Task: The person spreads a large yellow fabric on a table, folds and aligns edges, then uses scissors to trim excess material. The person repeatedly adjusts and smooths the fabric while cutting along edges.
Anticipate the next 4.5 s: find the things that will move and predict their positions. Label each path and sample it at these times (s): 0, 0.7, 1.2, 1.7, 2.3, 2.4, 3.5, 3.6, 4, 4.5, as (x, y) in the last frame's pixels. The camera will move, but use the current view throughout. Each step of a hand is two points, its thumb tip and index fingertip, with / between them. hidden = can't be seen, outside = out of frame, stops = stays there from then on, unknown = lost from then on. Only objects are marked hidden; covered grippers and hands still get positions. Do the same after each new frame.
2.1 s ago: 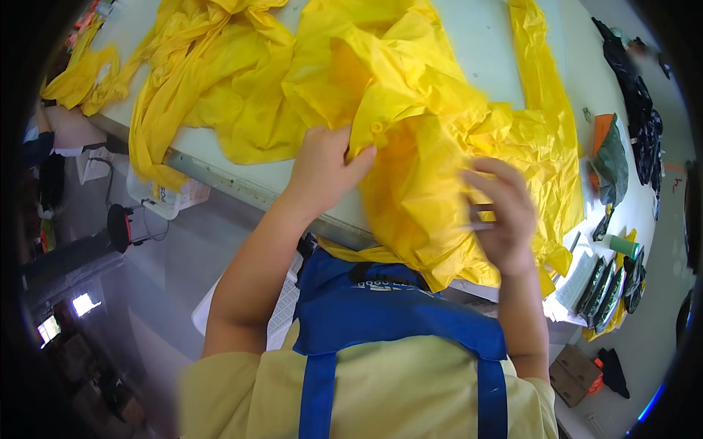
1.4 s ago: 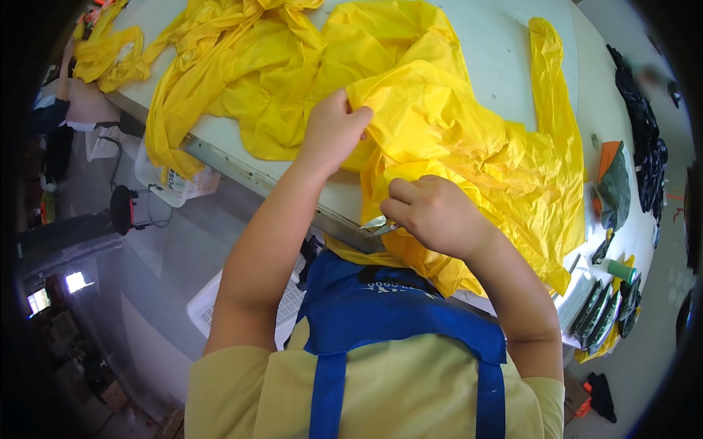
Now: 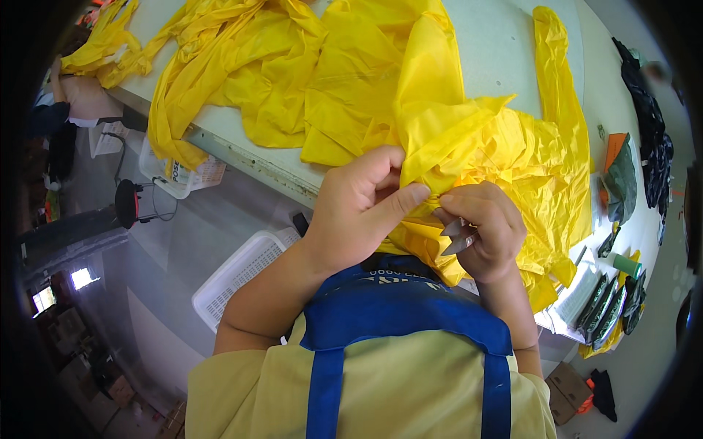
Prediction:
large yellow raincoat: (461, 148) (483, 145) (483, 150) (467, 139) (481, 145) (475, 140) (467, 81) (463, 73) (385, 109) (348, 106)
small thread snips: (458, 236) (655, 238) (611, 229) (516, 133) (539, 240) (571, 250) hidden hidden hidden (493, 186)
left hand: (424, 189)/(423, 174) (368, 162)/(346, 119) (389, 184)/(392, 179) (414, 222)/(421, 228) (375, 172)/(377, 152) (374, 160)/(378, 138) outside outside (201, 36)/(194, 47) (167, 29)/(162, 41)
right hand: (446, 211)/(447, 199) (637, 223)/(636, 223) (604, 236)/(606, 230) (480, 144)/(490, 138) (517, 218)/(522, 225) (536, 241)/(538, 248) (615, 290)/(617, 288) (617, 287)/(615, 283) (509, 239)/(526, 231) (473, 191)/(471, 191)

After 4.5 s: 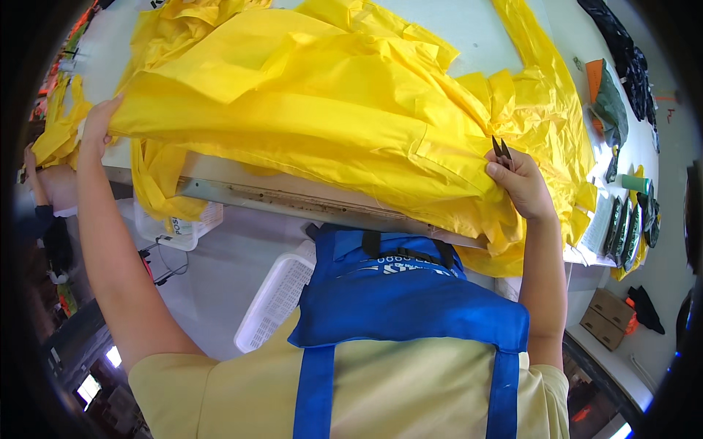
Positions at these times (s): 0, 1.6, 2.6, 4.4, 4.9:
large yellow raincoat: (341, 115) (465, 154) hidden (439, 58) (438, 65)
small thread snips: (502, 155) (585, 329) hidden hidden hidden
right hand: (485, 166)/(482, 165) (586, 319)/(593, 301) unknown

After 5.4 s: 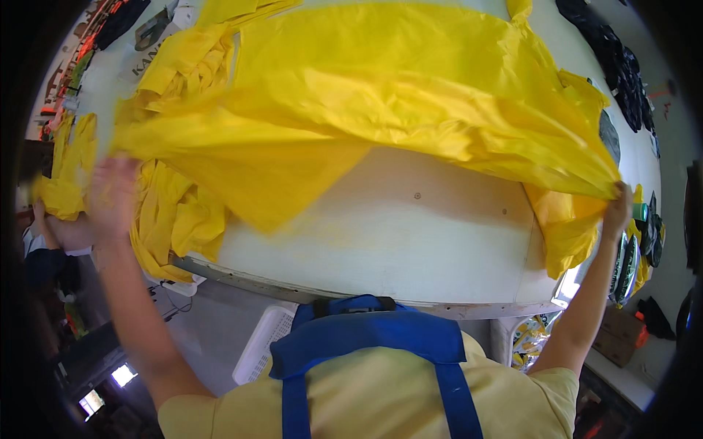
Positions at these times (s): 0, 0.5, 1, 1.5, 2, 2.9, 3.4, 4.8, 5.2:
large yellow raincoat: (406, 93) (374, 154) (379, 146) (381, 155) (412, 155) (449, 157) (457, 159) (452, 175) (433, 158)
crumpled yellow garment: (176, 192) (176, 192) (132, 165) (163, 184) (170, 139) stops
left hand: (111, 164)/(114, 153) (225, 263)/(224, 254) (144, 210)/(144, 211) (229, 228)/(217, 222) (189, 233)/(185, 222) (396, 262)/(377, 233) (397, 263)/(376, 232) (403, 249)/(392, 216) (467, 282)/(482, 254)
right hand: (617, 198)/(617, 181) (556, 255)/(553, 250) (541, 262)/(539, 259) (548, 271)/(571, 264) (569, 305)/(571, 294) (610, 132)/(616, 127) (599, 195)/(603, 190) (572, 364)/(573, 357) (498, 398)/(494, 401)

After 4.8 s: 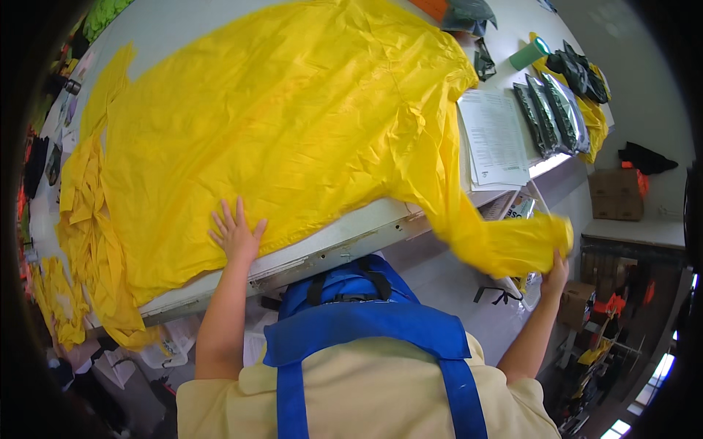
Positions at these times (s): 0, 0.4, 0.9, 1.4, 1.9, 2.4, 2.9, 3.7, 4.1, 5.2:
large yellow raincoat: (291, 137) (289, 135) (252, 121) (310, 130) (310, 127) (283, 137) (228, 164) (231, 187) (222, 191) (216, 191)
small thread snips: hidden hidden hidden (477, 100) (435, 137) (373, 193) (348, 208) (279, 253) (249, 284) (240, 279)
left hand: (263, 224)/(238, 201) (336, 222)/(332, 187) (413, 228)/(414, 199) (396, 214)/(389, 210) (258, 233)/(239, 198) (207, 246)/(199, 243) (244, 261)/(241, 262) (253, 263)/(241, 260) (253, 267)/(227, 260) (261, 269)/(233, 258)
right hand: (556, 249)/(553, 241) (500, 326)/(497, 332) (370, 282)/(347, 228) (484, 112)/(472, 95) (467, 93)/(467, 92) (378, 205)/(372, 187) (304, 206)/(301, 166) (299, 233)/(296, 212) (301, 260)/(296, 222) (301, 244)/(302, 222)

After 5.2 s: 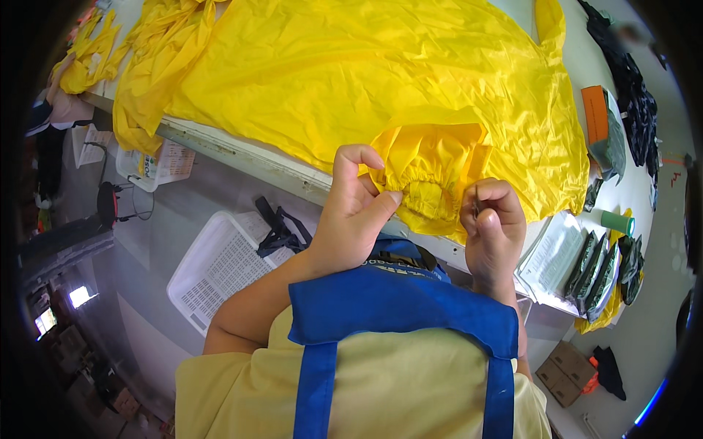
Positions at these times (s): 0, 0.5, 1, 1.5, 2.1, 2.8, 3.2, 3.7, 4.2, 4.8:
large yellow raincoat: (384, 88) (393, 86) (394, 86) (375, 81) (373, 91) (428, 109) (436, 104) (408, 106) (389, 106) (384, 91)
small thread snips: (477, 205) (451, 211) (441, 214) (479, 201) (490, 211) (537, 229) (557, 237) stops
left hand: (398, 194)/(379, 158) (285, 126)/(289, 118) (321, 82)/(324, 74) (266, 118)/(254, 101) (174, 117)/(168, 109) (279, 87)/(291, 99) (257, 125)/(257, 117) (326, 134)/(326, 110) (216, 149)/(190, 156) (333, 90)/(342, 74)
right hand: (479, 213)/(478, 195) (469, 168)/(469, 158) (444, 215)/(437, 191) (480, 202)/(486, 183) (491, 210)/(496, 193) (530, 220)/(532, 211) (532, 191)/(549, 181) (516, 190)/(531, 180) (490, 256)/(489, 241) (482, 253)/(482, 241)

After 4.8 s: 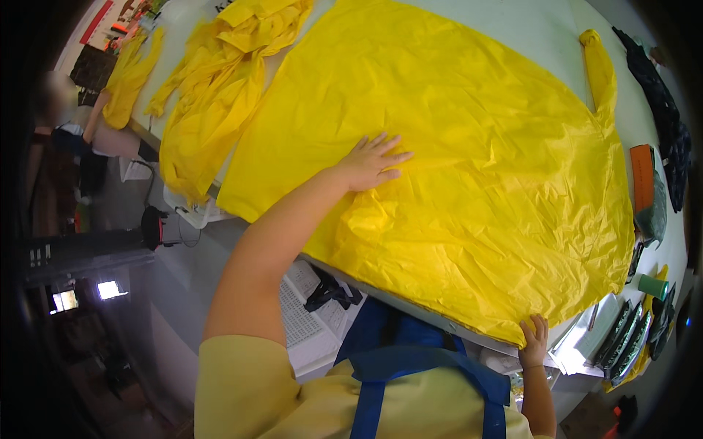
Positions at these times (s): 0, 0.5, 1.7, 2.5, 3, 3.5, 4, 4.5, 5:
large yellow raincoat: (445, 170) (433, 170) (447, 181) (484, 148) (503, 155) (523, 175) (486, 209) (478, 211) (521, 207)
left hand: (396, 176)/(405, 156) (428, 221)/(447, 207) (228, 201)/(226, 192) (526, 238)/(537, 236) (514, 260)/(536, 238) (489, 218)/(515, 210) (483, 315)/(500, 293) (385, 196)/(384, 168) (571, 225)/(584, 202)
right hand: (521, 335)/(523, 324) (518, 341)/(524, 329) (530, 344)/(528, 332) (576, 183)/(583, 187) (577, 179)/(581, 184) (609, 271)/(616, 269) (597, 326)/(600, 329) (542, 280)/(551, 259) (629, 157)/(628, 154)

